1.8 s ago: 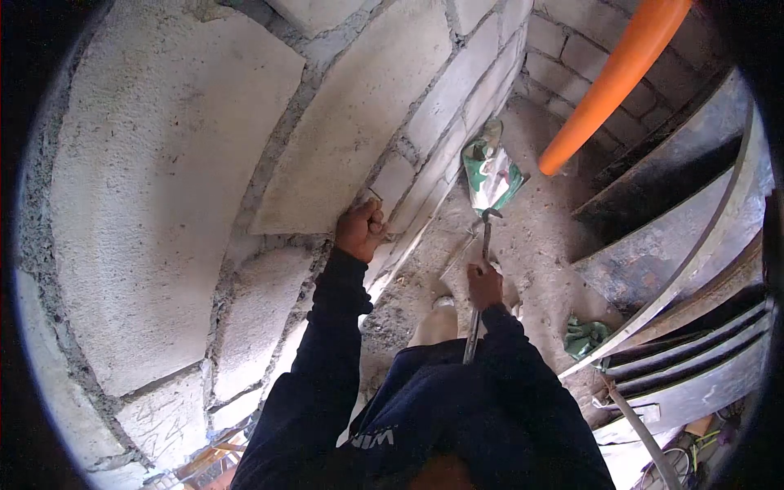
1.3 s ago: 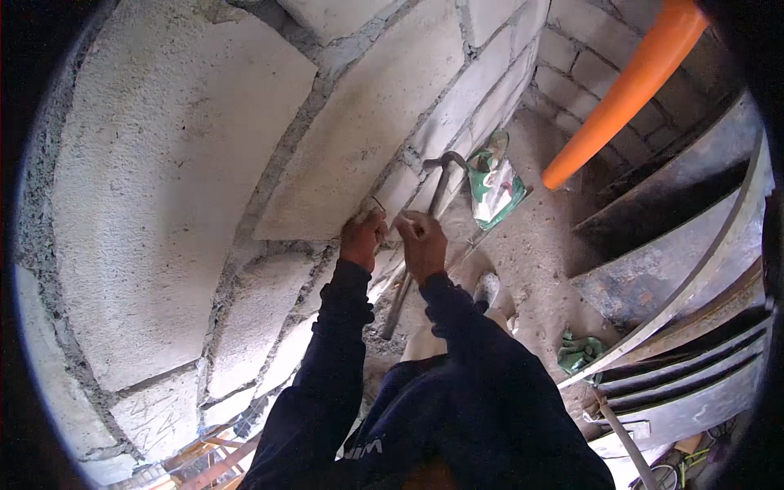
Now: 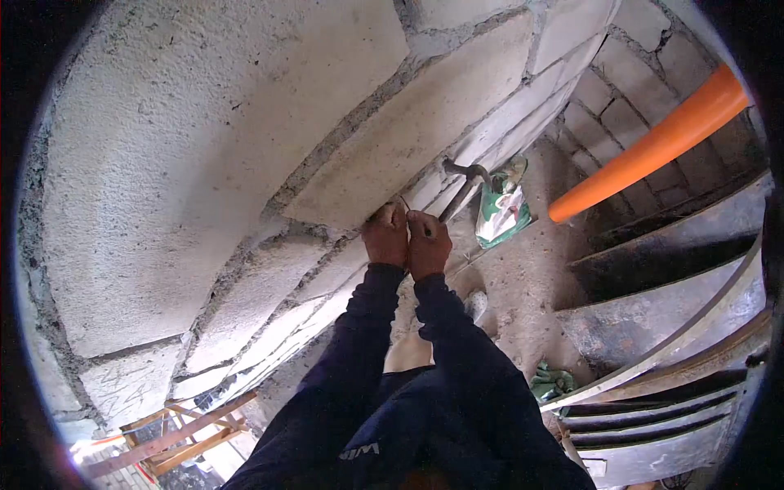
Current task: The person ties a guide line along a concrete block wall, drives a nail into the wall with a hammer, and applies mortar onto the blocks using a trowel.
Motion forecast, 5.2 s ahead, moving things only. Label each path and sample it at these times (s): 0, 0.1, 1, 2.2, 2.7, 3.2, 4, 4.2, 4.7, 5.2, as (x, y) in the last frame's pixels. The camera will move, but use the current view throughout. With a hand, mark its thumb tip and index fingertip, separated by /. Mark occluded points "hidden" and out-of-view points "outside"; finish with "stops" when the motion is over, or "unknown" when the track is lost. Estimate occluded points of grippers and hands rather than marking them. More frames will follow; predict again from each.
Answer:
claw hammer with metal handle: (448, 213) (449, 213) (435, 232) (448, 250) (432, 282) (427, 266) (498, 329) (530, 335) (527, 321) (502, 312)
left hand: (404, 211)/(398, 208) (403, 208)/(396, 206) (381, 275)/(375, 266) (411, 206)/(416, 202) (412, 202)/(418, 198) (408, 197)/(417, 197) (408, 204)/(416, 200) (404, 205)/(414, 200) (390, 300)/(388, 285) (250, 359)/(253, 351)
right hand: (413, 216)/(415, 214) (415, 216)/(417, 214) (416, 215)/(416, 213) (444, 238)/(465, 225) (415, 277)/(415, 286) (400, 278)/(408, 258) (489, 318)/(495, 321) (532, 309)/(528, 317) (517, 321)/(526, 327) (494, 317)/(500, 319)

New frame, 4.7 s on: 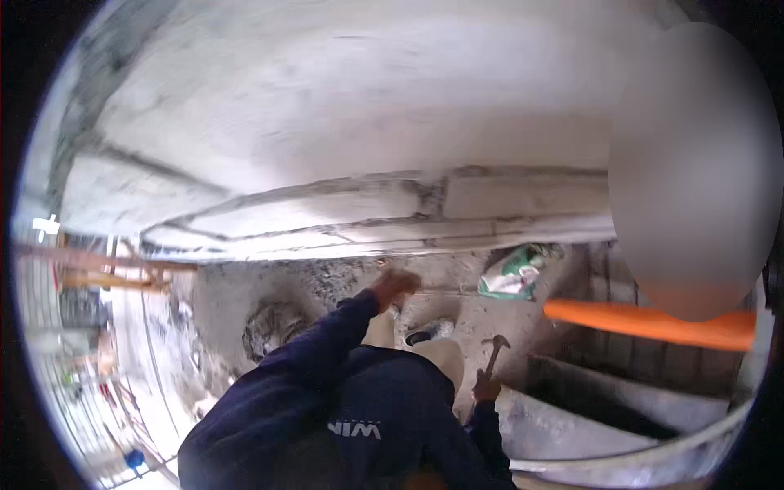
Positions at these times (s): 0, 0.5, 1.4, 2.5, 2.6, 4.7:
claw hammer with metal handle: (488, 375) (477, 355) hidden hidden hidden (134, 371)
left hand: (413, 288)/(420, 275) (245, 249)/(250, 243) (304, 392)/(304, 393) (331, 449)/(332, 449) (324, 453)/(326, 453) (184, 425)/(184, 421)
right hand: (481, 370)/(482, 379) (467, 355)/(471, 360) (404, 328)/(407, 320) (309, 377)/(313, 369) (308, 377)/(312, 368) (137, 378)/(141, 378)

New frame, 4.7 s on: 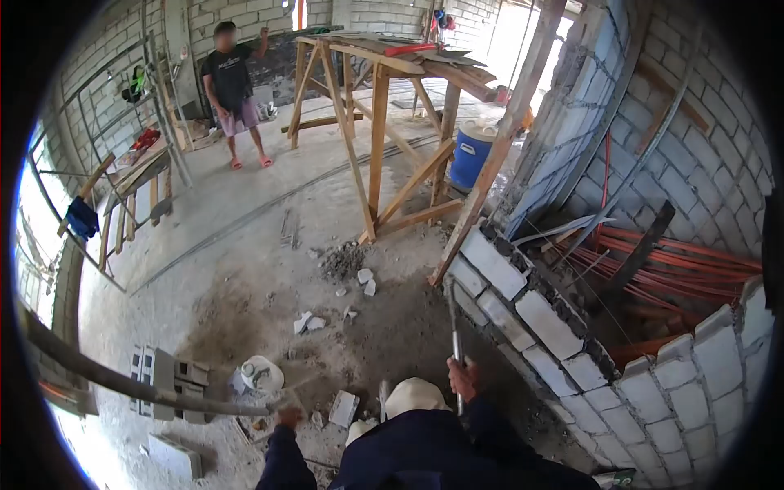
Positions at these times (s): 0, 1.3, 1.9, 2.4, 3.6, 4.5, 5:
claw hammer with metal handle: (457, 343) (481, 144) (488, 84) (457, 66) (418, 51) stops
trowel with red-orange handle: (423, 48) (428, 45) (419, 37) (315, 98) (375, 203) (439, 229) (431, 238)
left hand: (302, 414)/(305, 409) (412, 51)/(404, 38) (394, 45)/(390, 37) (328, 116)/(323, 115) (360, 215)/(359, 216) (416, 216)/(421, 220) (413, 239)/(410, 241)
right hand: (453, 357)/(454, 364) (471, 145)/(471, 151) (467, 71)/(472, 75) (455, 62)/(458, 58) (405, 54)/(407, 51) (436, 219)/(435, 227) (469, 332)/(465, 334)

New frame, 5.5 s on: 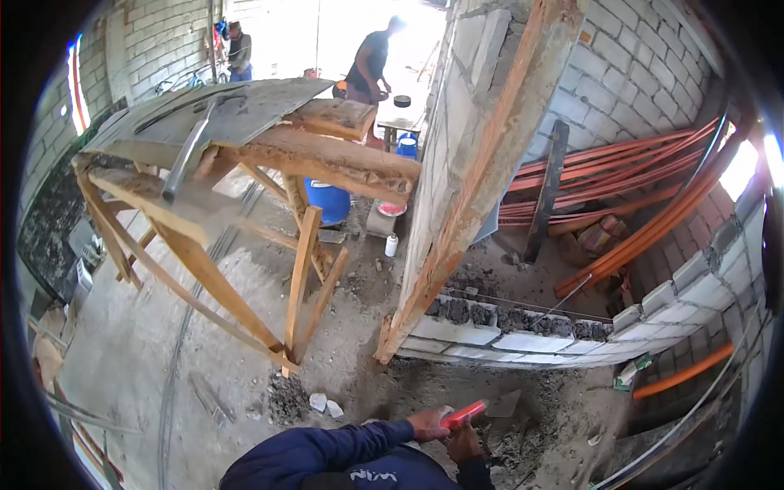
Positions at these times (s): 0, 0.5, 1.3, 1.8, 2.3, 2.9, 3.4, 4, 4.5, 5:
trowel with red-orange handle: (478, 408) (486, 450) outside outside (505, 480) (516, 378) (507, 324) (515, 305) stops
thin white guide string: (527, 305) (527, 305) (527, 305) (527, 305) (527, 305) (527, 305) (510, 300) (509, 299) (505, 314) (504, 311)
left hand: (450, 432)/(452, 416) (396, 415)/(391, 417) (367, 388)/(363, 386) (448, 339)/(447, 341) (384, 288)/(384, 284) (427, 271)/(422, 276) (433, 272)/(432, 277) (430, 277)/(427, 280) (427, 278)/(426, 280) (441, 275)/(438, 276)
right hand: (459, 421)/(450, 421) (477, 450)/(473, 452) outside outside (515, 471)/(513, 469) (523, 368)/(518, 372) (511, 313)/(503, 319) (522, 295)/(513, 297) (516, 298)/(510, 302) (513, 300)/(509, 304)

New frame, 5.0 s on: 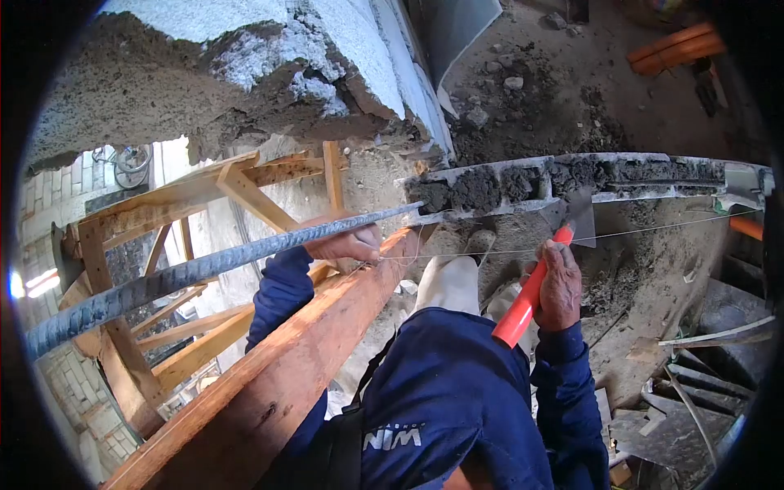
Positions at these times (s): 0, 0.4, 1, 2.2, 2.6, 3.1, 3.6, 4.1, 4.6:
trowel with red-orange handle: (555, 251) (557, 247) (560, 242) (544, 251) (558, 311) (480, 321) (404, 368) (326, 365) (329, 358)
thin white guide string: (539, 249) (536, 250) (537, 246) (541, 240) (601, 243) (601, 243) (621, 260) (584, 237) (576, 235)
left hand: (372, 260)/(375, 250) (377, 263)/(374, 254) (374, 258)/(376, 246) (351, 264)/(354, 256) (348, 280)/(348, 271) (468, 331)/(479, 329) (411, 358)/(412, 357) (359, 354)/(336, 343) (356, 345)/(340, 334)
right hand: (552, 244)/(544, 251) (553, 242)/(541, 253) (548, 241)/(541, 249) (550, 241)/(538, 236) (555, 336)/(564, 297) (487, 349)/(483, 333) (441, 319)/(432, 306) (389, 265)/(391, 257) (388, 267)/(385, 257)

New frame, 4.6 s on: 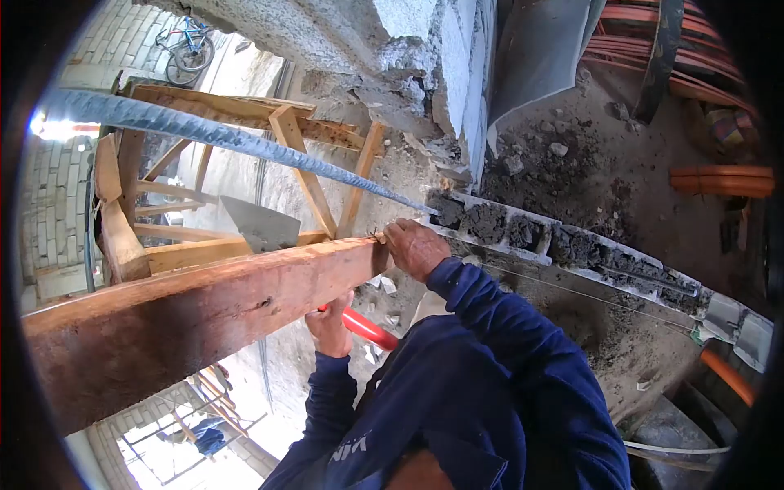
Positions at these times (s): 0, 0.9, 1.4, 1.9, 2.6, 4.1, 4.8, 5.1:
trowel with red-orange handle: (314, 298) (322, 293) (323, 292) (324, 293) (325, 291) (325, 291) (327, 302) (381, 327)
thin white guide string: (551, 284) (547, 283) (548, 283) (548, 283) (547, 283) (548, 285) (585, 292) (585, 292)
left hand: (343, 295)/(330, 283) (354, 286)/(330, 279) (356, 287)/(329, 277) (358, 286)/(325, 276) (359, 284)/(332, 275) (358, 285)/(332, 275) (354, 302)/(347, 295) (391, 315)/(397, 316)
right hand: (393, 247)/(394, 238) (386, 248)/(391, 238) (390, 248)/(393, 237) (390, 245)/(394, 239) (389, 243)/(393, 236) (387, 247)/(393, 238) (445, 302)/(447, 279) (468, 340)/(469, 335)

